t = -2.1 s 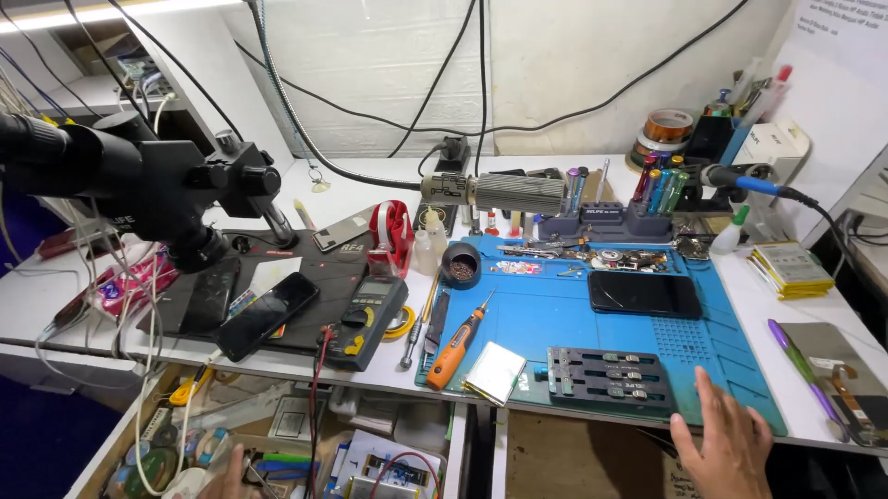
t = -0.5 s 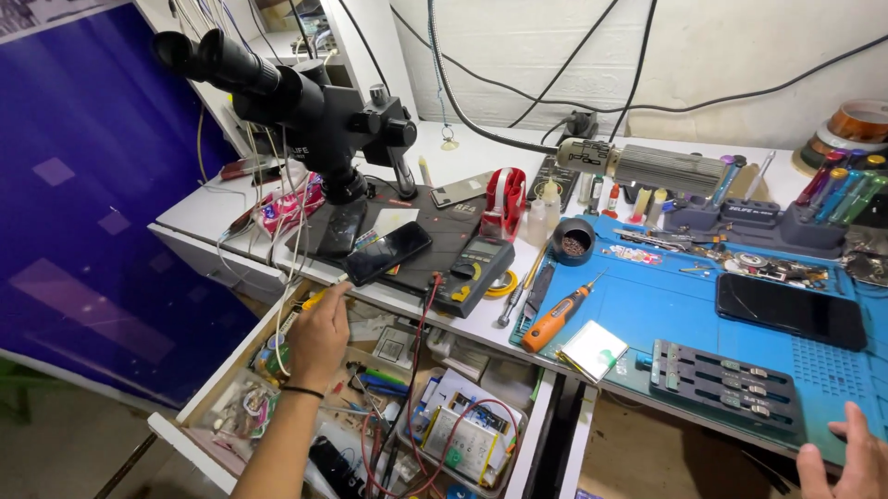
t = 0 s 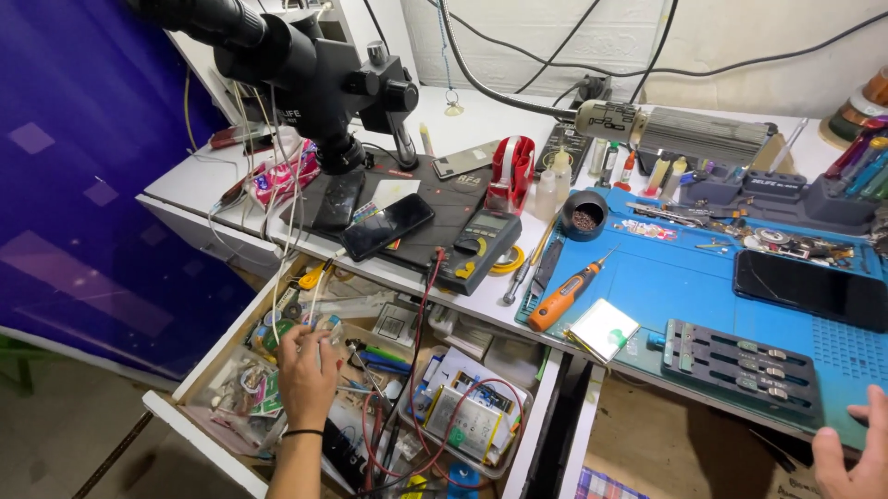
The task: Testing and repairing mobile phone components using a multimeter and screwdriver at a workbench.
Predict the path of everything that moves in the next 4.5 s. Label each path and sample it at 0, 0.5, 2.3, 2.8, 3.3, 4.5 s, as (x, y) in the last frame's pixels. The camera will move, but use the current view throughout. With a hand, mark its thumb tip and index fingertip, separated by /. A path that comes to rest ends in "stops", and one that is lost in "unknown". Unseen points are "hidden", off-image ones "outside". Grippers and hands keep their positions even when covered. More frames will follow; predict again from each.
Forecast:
left hand: (323, 342)/(327, 336) (316, 362)/(326, 369) unknown
right hand: (823, 427)/(878, 392) (826, 428)/(879, 390) (813, 429)/(849, 384) (811, 429)/(851, 385) (815, 433)/(855, 389) (804, 436)/(844, 390)

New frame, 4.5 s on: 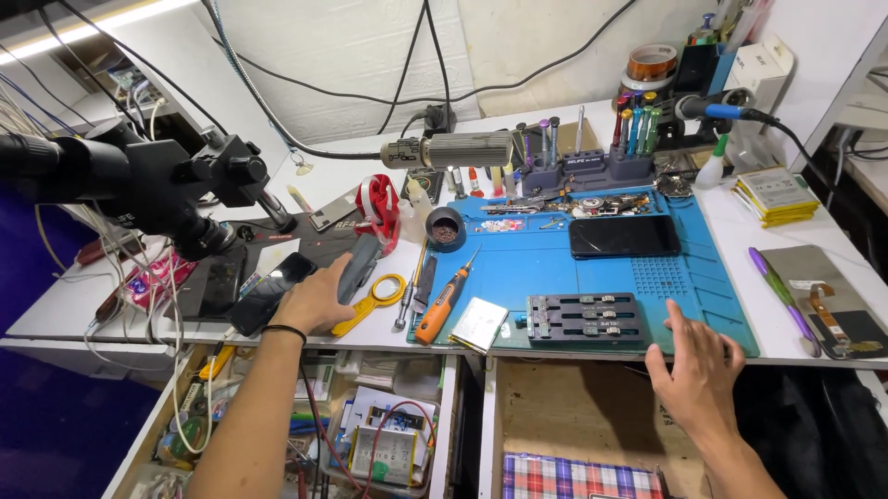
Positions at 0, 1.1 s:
gray and yellow multimeter: (357, 269) (369, 284)

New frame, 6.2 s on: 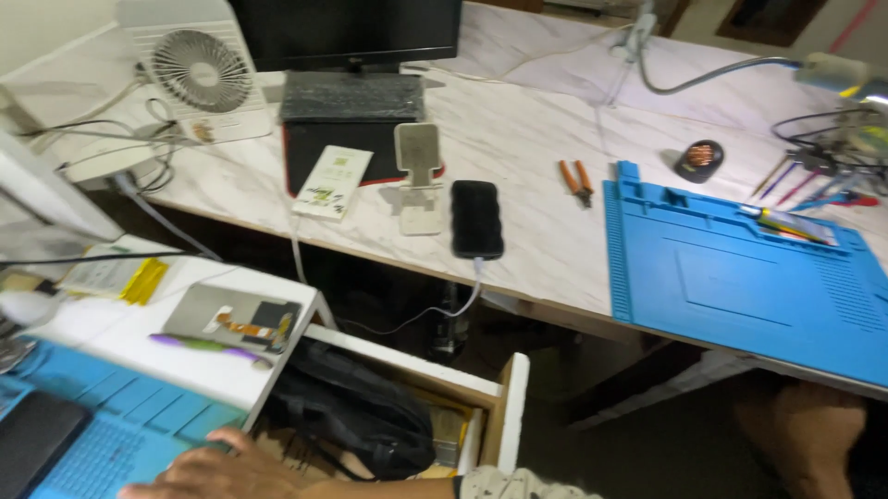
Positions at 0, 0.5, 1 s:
right hand: outside/(151, 478) outside/(115, 493) outside/(120, 493)

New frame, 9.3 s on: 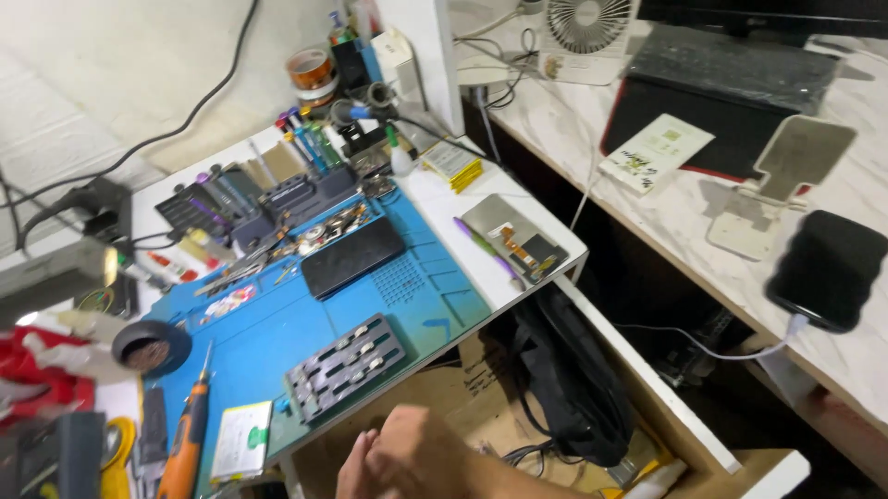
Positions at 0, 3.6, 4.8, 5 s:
left hand: (387, 476)/(365, 437) (448, 468)/(447, 486) (113, 277)/(113, 274) (107, 262)/(114, 262)
right hand: (370, 466)/(385, 468) (456, 327)/(450, 275) (458, 358)/(432, 306) (463, 356)/(437, 309)

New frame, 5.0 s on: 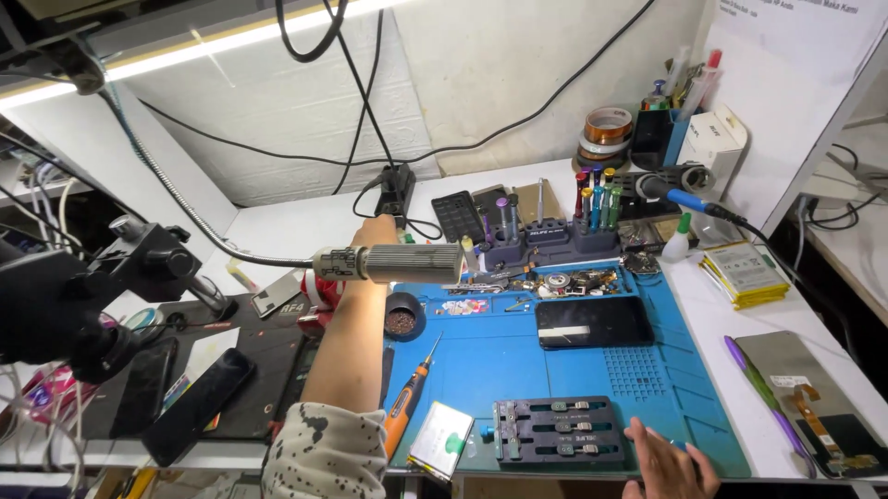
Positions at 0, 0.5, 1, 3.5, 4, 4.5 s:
pale yellow flux syringe: (241, 276) (241, 276) (241, 276) (227, 263) (218, 254) (185, 324)
left hand: (389, 242)/(392, 243) (458, 252)/(456, 231) (452, 252)/(449, 224) (257, 259)/(250, 252) (247, 260)/(238, 251) (220, 339)/(224, 309)

